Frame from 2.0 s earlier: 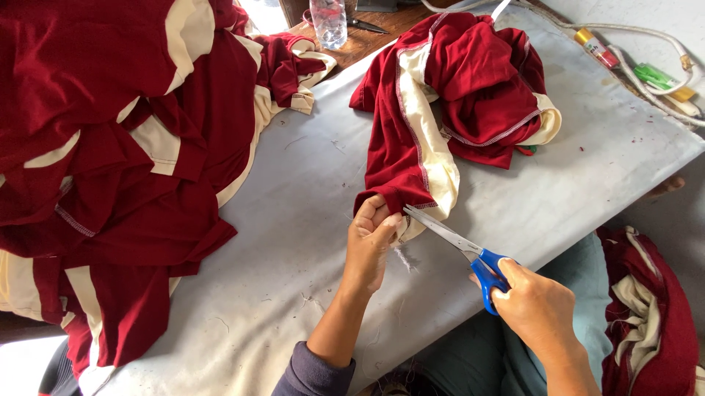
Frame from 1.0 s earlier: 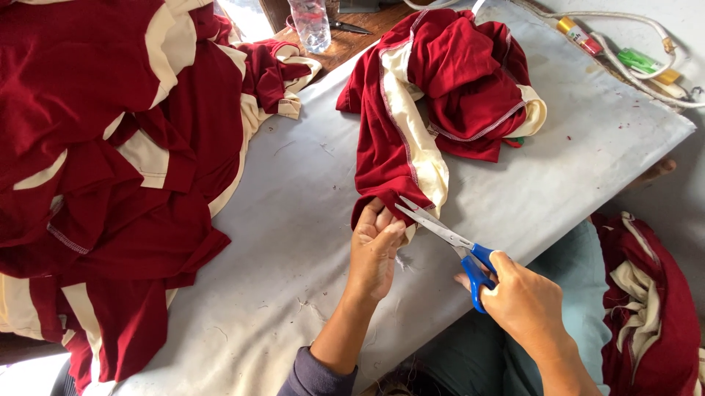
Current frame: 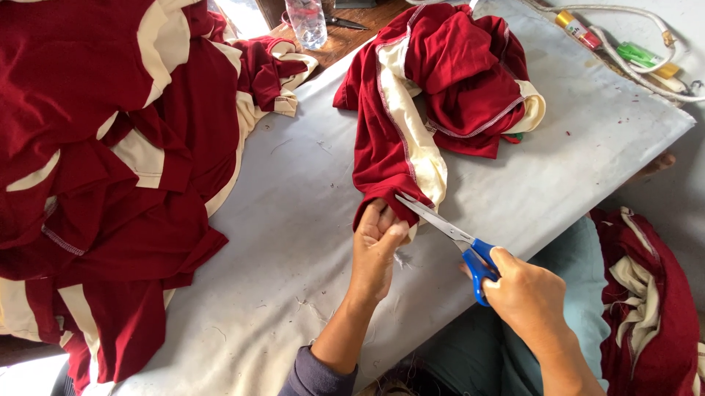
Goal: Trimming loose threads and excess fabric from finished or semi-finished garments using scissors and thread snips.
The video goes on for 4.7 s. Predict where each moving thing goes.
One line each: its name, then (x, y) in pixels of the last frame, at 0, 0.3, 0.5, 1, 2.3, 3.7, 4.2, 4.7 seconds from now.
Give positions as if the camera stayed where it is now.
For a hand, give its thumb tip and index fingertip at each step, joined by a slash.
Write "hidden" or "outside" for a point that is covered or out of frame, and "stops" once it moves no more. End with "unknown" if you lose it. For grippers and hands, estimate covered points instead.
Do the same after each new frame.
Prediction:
left hand: (405, 225)/(401, 205) (399, 220)/(396, 203) (404, 224)/(399, 205) (405, 223)/(402, 202) (407, 226)/(401, 199) (406, 226)/(410, 207) (413, 230)/(410, 199) (422, 235)/(415, 212)
right hand: (478, 270)/(499, 271) (458, 278)/(496, 270) (465, 272)/(498, 272) (459, 275)/(496, 268) (479, 266)/(503, 278) (462, 272)/(499, 266) (466, 269)/(493, 262) (460, 267)/(496, 266)

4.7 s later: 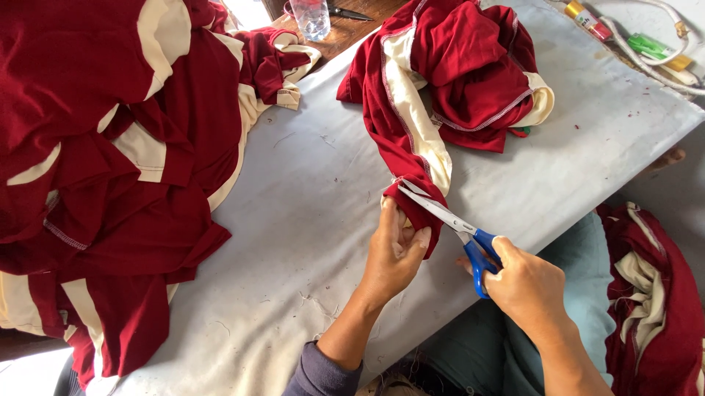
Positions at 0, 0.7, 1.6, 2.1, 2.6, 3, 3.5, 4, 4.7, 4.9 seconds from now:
red and cream shirt: (441, 88) (439, 89) (432, 83) (423, 83) (412, 100) (412, 106) (419, 96) (431, 87) (440, 90) (440, 88)
blue-handled scissors: (468, 233) (475, 229) (606, 145) (608, 93) stops
green and red thread snips: hidden hidden hidden hidden (524, 229) (425, 244) (431, 228) (475, 239) (463, 235) (464, 269)
thin red fabric strip: hidden hidden (504, 225) (504, 225) (491, 224) (483, 251) (469, 295) hidden hidden hidden
left hand: (426, 230)/(419, 206) (431, 236)/(424, 212) (350, 177)/(358, 173) (343, 178)/(353, 172) (342, 174)/(352, 166) (329, 175)/(350, 175) (397, 193)/(413, 199) (417, 208)/(417, 228) (427, 215)/(422, 237) (416, 207)/(403, 232)
right hand: (463, 262)/(500, 261) (467, 260)/(506, 262) (583, 185)/(615, 181) (516, 139)/(521, 130) (513, 234)/(509, 224) (413, 262)/(415, 239) (415, 218)/(404, 202) (443, 226)/(444, 224) (443, 227)/(437, 228) (434, 274)/(427, 267)

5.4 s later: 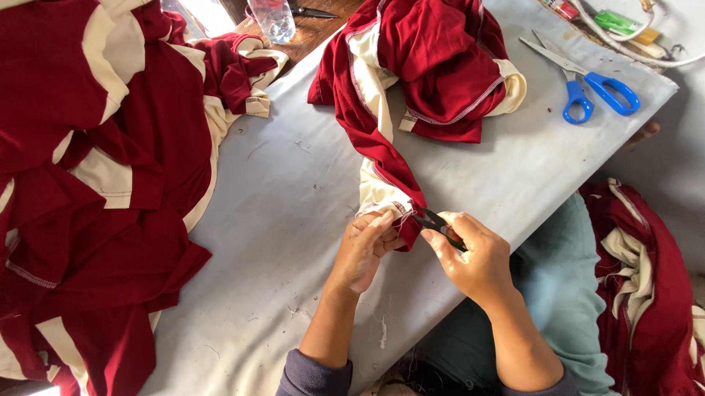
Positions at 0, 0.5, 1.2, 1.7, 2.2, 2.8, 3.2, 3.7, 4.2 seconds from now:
red and cream shirt: (410, 86) (410, 87) (409, 89) (409, 88) (400, 92) (397, 94) (397, 94) (393, 89) (388, 85)
green and red thread snips: (443, 229) (446, 230) (446, 233) (462, 266) (443, 248) (436, 224) (460, 273) (457, 175) (469, 157)
left hand: (392, 212)/(379, 239) (400, 216)/(392, 240) (406, 222)/(405, 242) (397, 223)/(401, 236) (381, 210)/(383, 221) (393, 213)/(400, 224) (386, 210)/(396, 223) (363, 206)/(362, 207) (356, 204)/(355, 200)
right hand: (424, 233)/(437, 223) (429, 230)/(441, 229) (430, 234)/(442, 229) (426, 264)/(424, 271) (414, 246)/(411, 241) (414, 225)/(427, 218) (414, 281)/(422, 295) (451, 177)/(457, 154) (591, 103)/(615, 86)

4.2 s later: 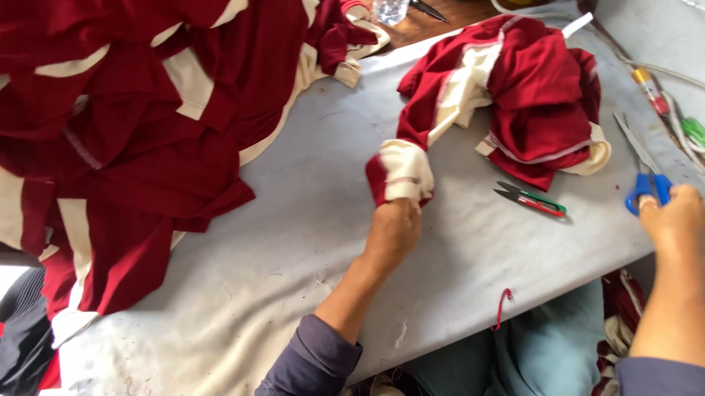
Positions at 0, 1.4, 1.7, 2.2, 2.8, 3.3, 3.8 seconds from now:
red and cream shirt: (496, 108) (520, 105) stops
blue-handled scissors: (650, 174) (480, 238) (483, 244) (478, 240) (484, 242) (490, 243) (490, 239)
left hand: (413, 206)/(412, 202) (421, 205)/(426, 176) (424, 206)/(428, 174) (432, 215)/(442, 195) (430, 212)/(438, 192) (431, 213)/(439, 196) (435, 217)/(441, 209)
right hand: (645, 197)/(673, 190) (471, 282)/(510, 262) (497, 278)/(510, 266) (467, 279)/(504, 268) (472, 279)/(515, 272) (496, 260)/(523, 280) (488, 258)/(526, 280)

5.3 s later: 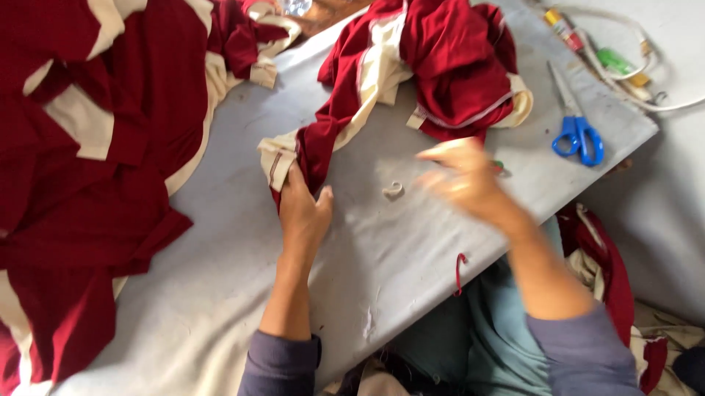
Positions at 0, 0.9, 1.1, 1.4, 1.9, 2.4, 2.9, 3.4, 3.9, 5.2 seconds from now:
red and cream shirt: (410, 82) (414, 84) (418, 81) (418, 76) (358, 108) (361, 101) (395, 148) (447, 129) (515, 49) (362, 59)
green and red thread snips: (496, 168) (496, 168) (496, 168) (496, 168) (490, 151) (482, 60) (552, 192) outside hidden (543, 100)
left hand: (328, 185)/(292, 149) (325, 183)/(298, 155) (321, 181)/(299, 152) (324, 177)/(298, 151) (134, 209)/(125, 194) (283, 166)/(283, 161) (298, 166)/(233, 132) (236, 162)/(277, 76) outside (192, 115)/(190, 113)
right hand: (425, 174)/(420, 157) (385, 286)/(380, 291) (365, 320)/(359, 304) (422, 271)/(432, 281) (497, 165)/(492, 153) (474, 74)/(479, 51) (529, 192)/(523, 161) (652, 108)/(650, 104) outside (541, 106)/(540, 100)

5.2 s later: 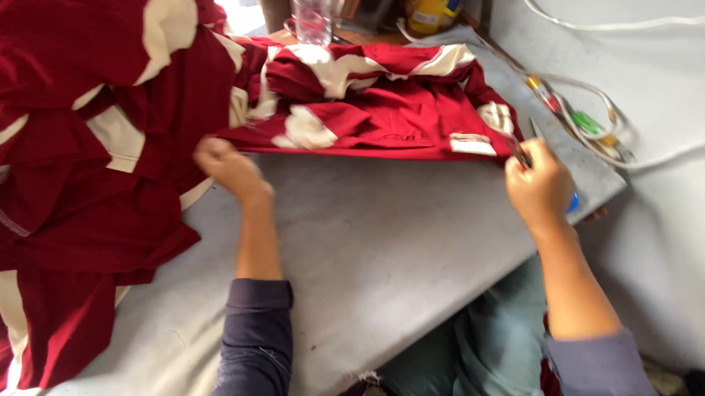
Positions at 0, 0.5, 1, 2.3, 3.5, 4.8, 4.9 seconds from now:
red and cream shirt: (369, 108) (387, 173) (383, 173) (369, 164) (343, 164) (372, 162) (371, 162)
green and red thread snips: (521, 155) (509, 304) (467, 270) (479, 267) (379, 271) (414, 249) (417, 248)
left hand: (213, 142)/(211, 141) (273, 199)/(266, 191) (424, 276)/(431, 270) (396, 238)/(389, 259) (363, 217)/(366, 226) (392, 241)/(368, 253) (392, 240)/(372, 253)
right hand: (520, 159)/(519, 154) (494, 289)/(485, 289) (448, 266)/(451, 262) (447, 256)/(449, 259) (386, 281)/(376, 274) (409, 259)/(413, 255) (412, 257)/(413, 252)

